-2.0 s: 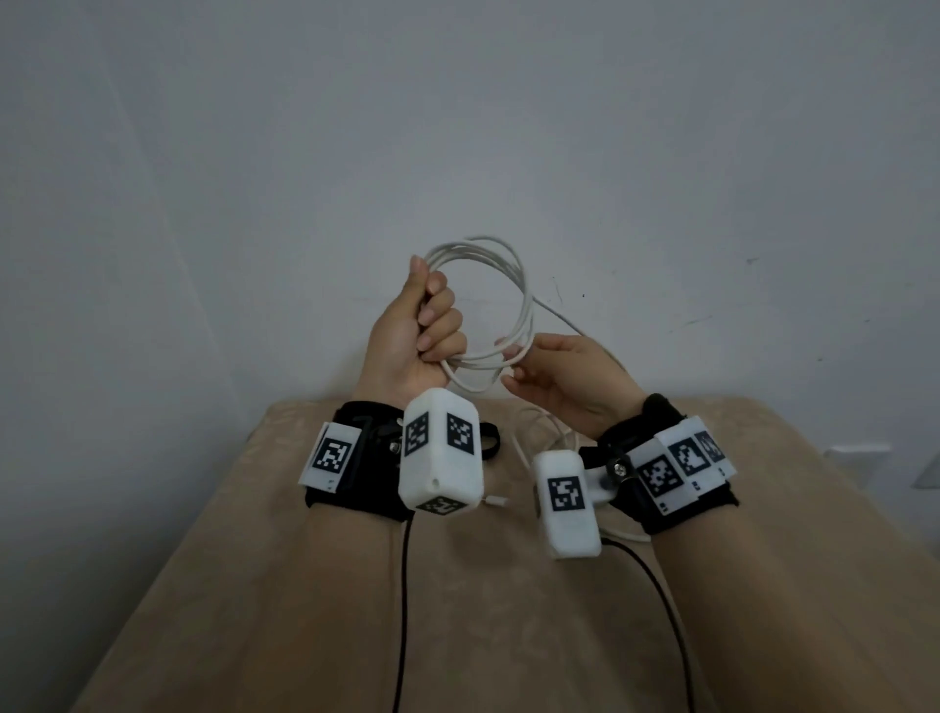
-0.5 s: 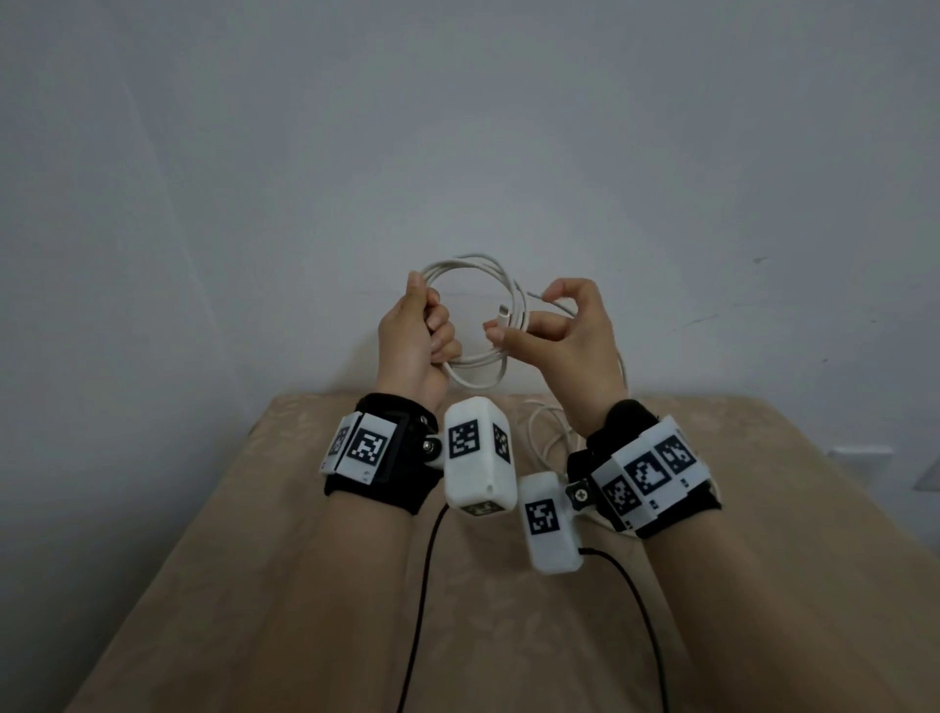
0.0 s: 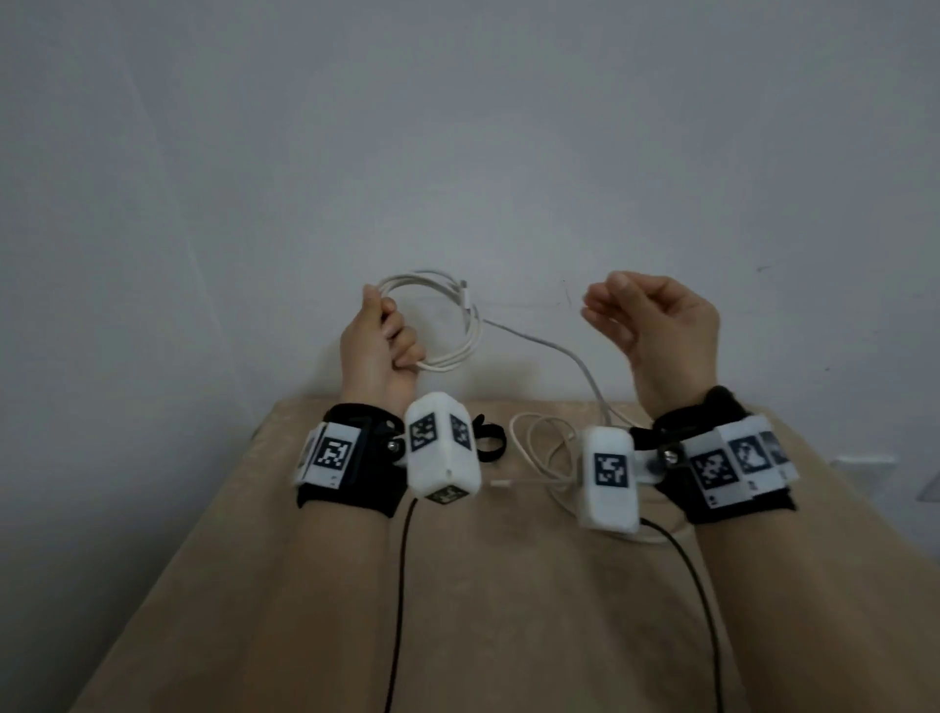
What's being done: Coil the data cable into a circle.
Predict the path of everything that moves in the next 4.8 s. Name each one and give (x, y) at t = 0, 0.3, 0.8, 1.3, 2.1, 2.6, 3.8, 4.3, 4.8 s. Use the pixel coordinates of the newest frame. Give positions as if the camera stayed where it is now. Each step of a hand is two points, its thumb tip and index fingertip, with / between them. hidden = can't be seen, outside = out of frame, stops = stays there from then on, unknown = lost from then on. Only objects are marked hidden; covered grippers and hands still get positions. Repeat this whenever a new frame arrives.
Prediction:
white data cable: (430, 320) (458, 315) (478, 332) (484, 318) (511, 327) (501, 391) (448, 314) (461, 319) (484, 314)
left hand: (371, 284)/(393, 309) (402, 266)/(420, 298) (437, 276)/(462, 298) (426, 266)/(445, 291) (456, 308)/(475, 318) (514, 309)/(521, 361) (394, 249)/(403, 289) (415, 251)/(421, 296) (433, 251)/(440, 294)
right hand: (611, 282)/(611, 286) (551, 309)/(544, 301) (569, 312)/(563, 320) (568, 310)/(553, 315) (562, 314)/(544, 309) (526, 350)/(505, 349) (587, 356)/(565, 344) (552, 314)/(531, 300) (531, 300)/(504, 333)

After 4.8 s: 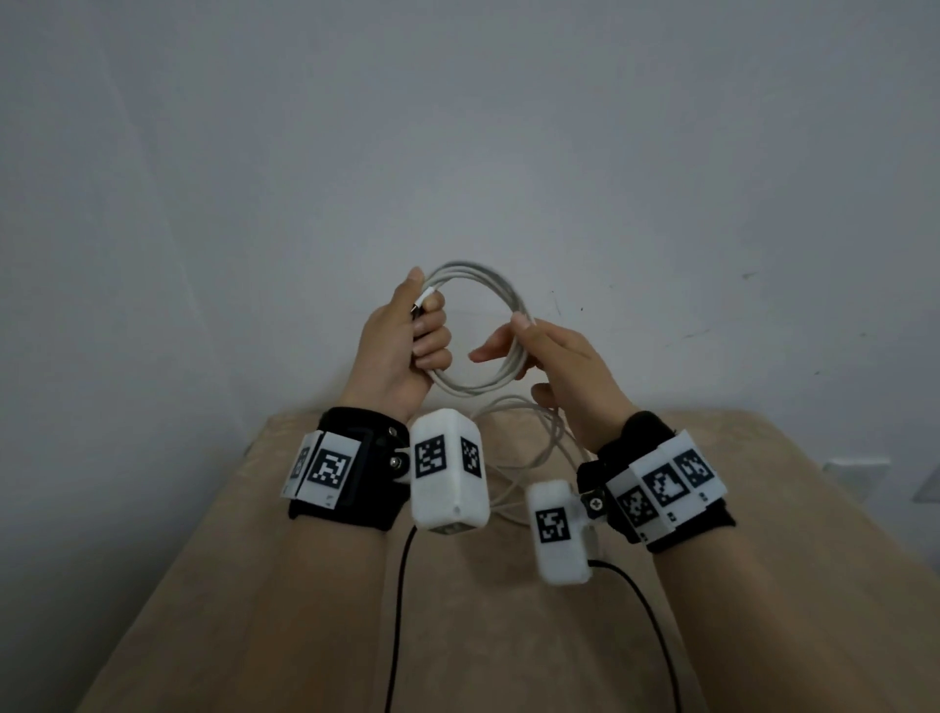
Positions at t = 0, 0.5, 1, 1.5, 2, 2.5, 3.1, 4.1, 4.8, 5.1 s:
white data cable: (472, 328) (475, 359) (479, 423) (454, 378) (401, 360) (382, 354) (411, 357) (440, 348) (425, 354) (432, 346)
left hand: (419, 267)/(427, 309) (428, 306)/(462, 328) (516, 345)/(484, 384) (457, 288)/(422, 343) (360, 281)/(365, 326) (333, 284)/(340, 322) (365, 285)/(368, 325) (398, 272)/(391, 314) (380, 272)/(385, 323) (373, 271)/(388, 318)
right hand: (517, 313)/(492, 347) (512, 334)/(503, 365) (488, 375)/(483, 406) (519, 391)/(516, 381) (592, 323)/(579, 332) (621, 368)/(616, 371) (500, 416)/(500, 422) (505, 358)/(493, 334) (521, 341)/(504, 355) (500, 342)/(467, 345)

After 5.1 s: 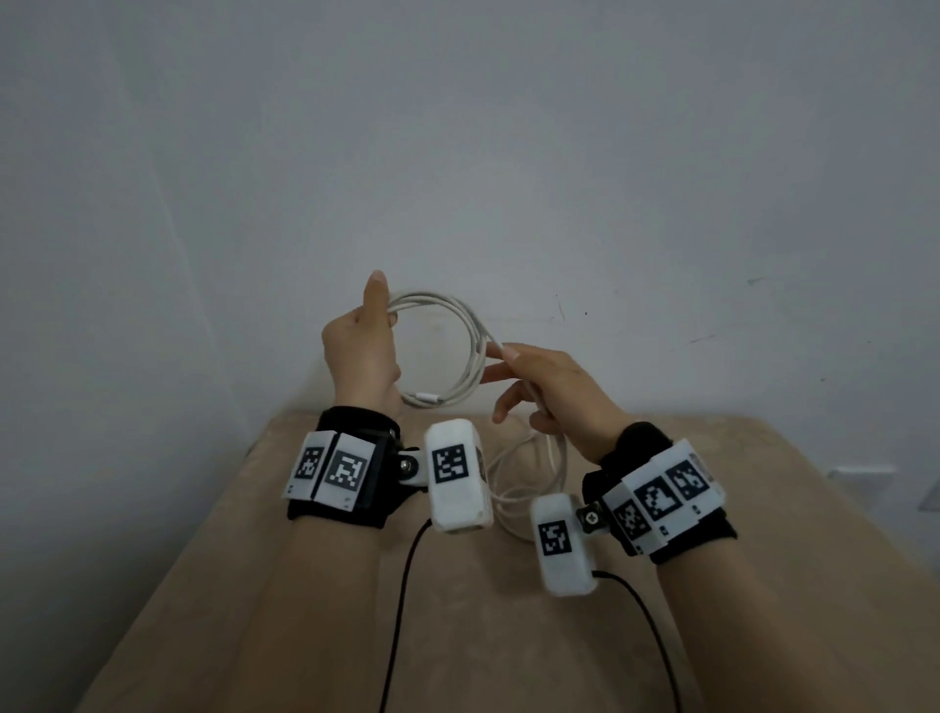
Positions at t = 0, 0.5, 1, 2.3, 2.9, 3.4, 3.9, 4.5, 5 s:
white data cable: (436, 350) (454, 332) (466, 384) (462, 372) (482, 441) (461, 394) (411, 363) (422, 365) (397, 366)
left hand: (378, 274)/(392, 321) (395, 293)/(402, 336) (441, 309)/(462, 349) (451, 293)/(433, 337) (509, 369)/(488, 420) (456, 317)/(434, 364) (382, 290)/(370, 336) (407, 292)/(393, 337) (374, 294)/(367, 336)
right hand: (504, 347)/(472, 348) (513, 336)/(484, 353) (514, 353)/(487, 365) (499, 370)/(486, 368) (483, 417)/(486, 431) (540, 347)/(516, 365) (620, 321)/(609, 344) (621, 346)/(616, 318) (604, 324)/(599, 336)

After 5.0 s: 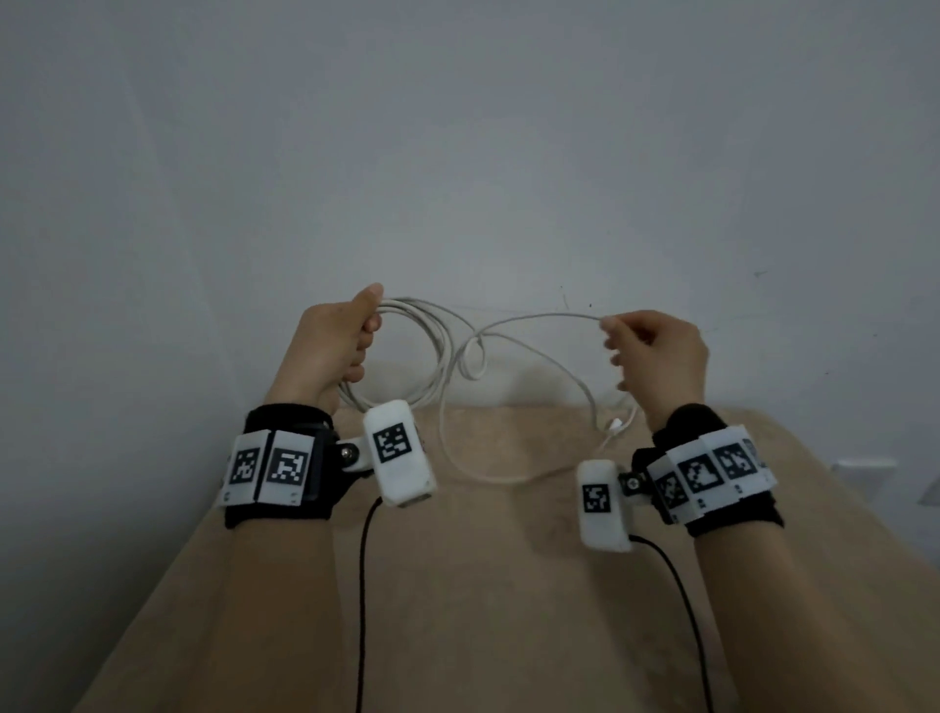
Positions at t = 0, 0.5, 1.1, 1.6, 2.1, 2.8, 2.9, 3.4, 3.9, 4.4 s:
white data cable: (401, 356) (409, 355) (420, 366) (415, 363) (422, 355) (415, 334) (419, 334) (420, 328) (426, 319) (411, 334)
left hand: (379, 283)/(371, 325) (392, 281)/(380, 324) (420, 292)/(403, 336) (406, 290)/(392, 332) (404, 279)/(392, 323) (379, 254)/(367, 302) (379, 251)/(366, 300) (381, 250)/(375, 297) (374, 252)/(377, 293) (365, 270)/(366, 310)
right hand: (609, 315)/(604, 327) (637, 342)/(624, 295) (572, 304)/(569, 331) (637, 348)/(625, 338) (522, 356)/(528, 397) (527, 340)/(513, 338) (529, 340)/(519, 328) (511, 423)/(497, 363) (517, 349)/(496, 315) (549, 367)/(585, 358)

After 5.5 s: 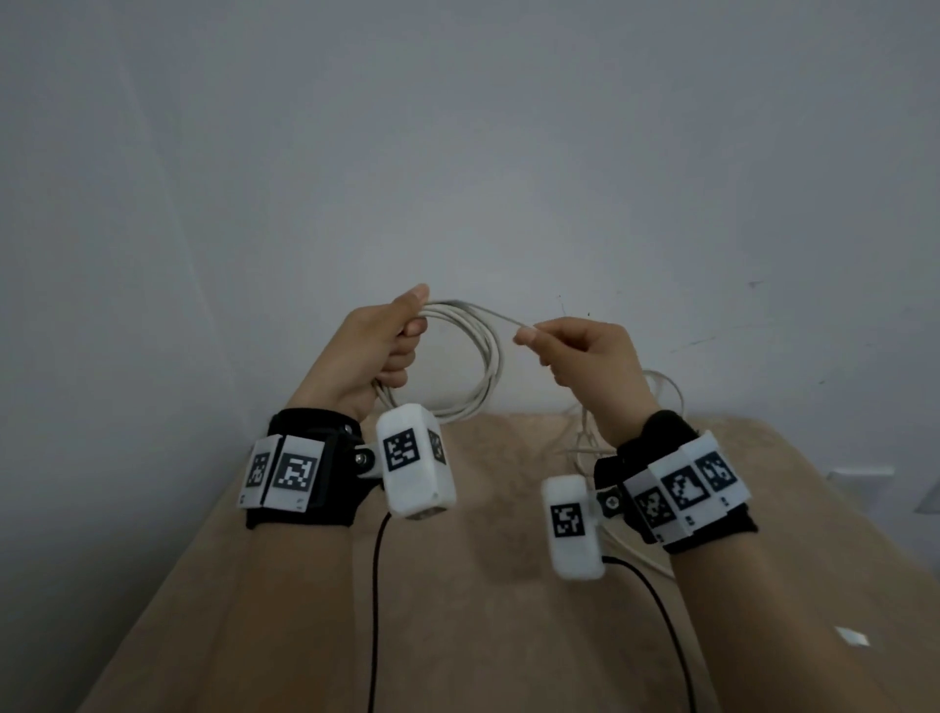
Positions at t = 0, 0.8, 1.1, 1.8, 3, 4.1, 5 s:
white data cable: (442, 362) (474, 328) (481, 324) (518, 338) (426, 348) (444, 350) (484, 338)
left hand: (426, 284)/(406, 329) (423, 259)/(417, 307) (419, 271)/(428, 312) (459, 310)/(483, 334) (395, 273)/(386, 318) (415, 271)/(403, 317) (431, 279)/(437, 321)
right hand: (527, 326)/(523, 341) (541, 309)/(500, 334) (539, 312)/(489, 326) (571, 309)/(553, 324) (563, 382)/(543, 382) (544, 330)/(533, 343) (517, 321)/(530, 338)

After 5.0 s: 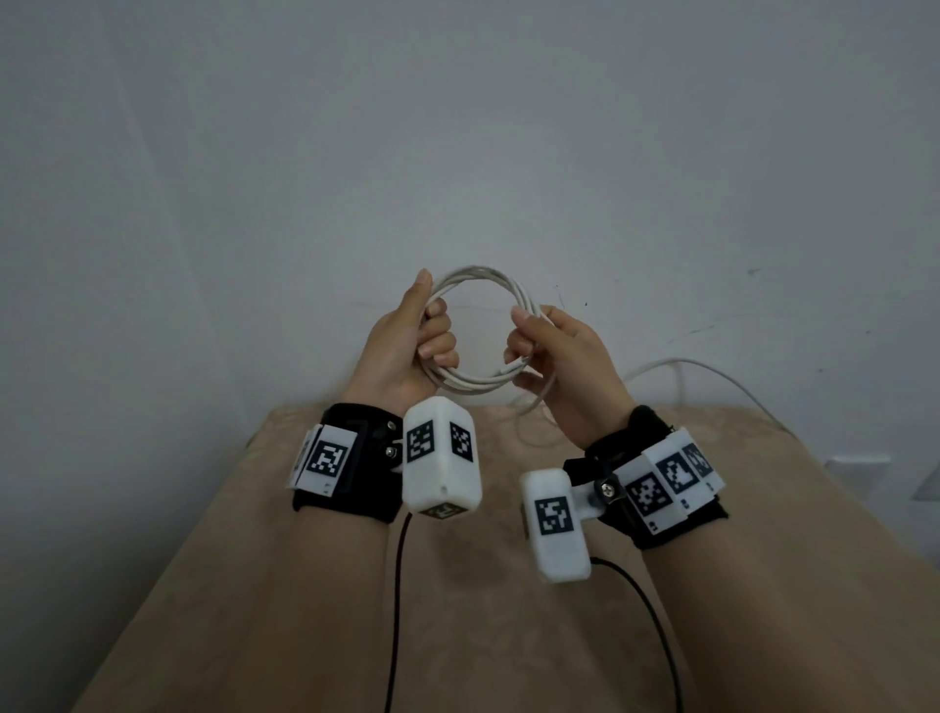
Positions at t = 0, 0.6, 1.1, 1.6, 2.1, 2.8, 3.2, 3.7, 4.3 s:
white data cable: (480, 329) (475, 329) (481, 335) (481, 385) (486, 406) (463, 331) (477, 358) (484, 436) (458, 373)
left hand: (426, 269)/(432, 312) (421, 273)/(429, 314) (432, 274)/(436, 319) (459, 290)/(479, 353) (502, 325)/(466, 366) (415, 266)/(407, 312) (435, 303)/(445, 342) (505, 355)/(493, 409) (442, 293)/(425, 337)
right hand: (513, 311)/(527, 328) (524, 302)/(511, 314) (534, 300)/(521, 321) (510, 327)/(510, 360) (509, 322)/(479, 376) (504, 328)/(489, 342) (516, 332)/(505, 352) (493, 377)/(491, 406) (553, 338)/(534, 324)

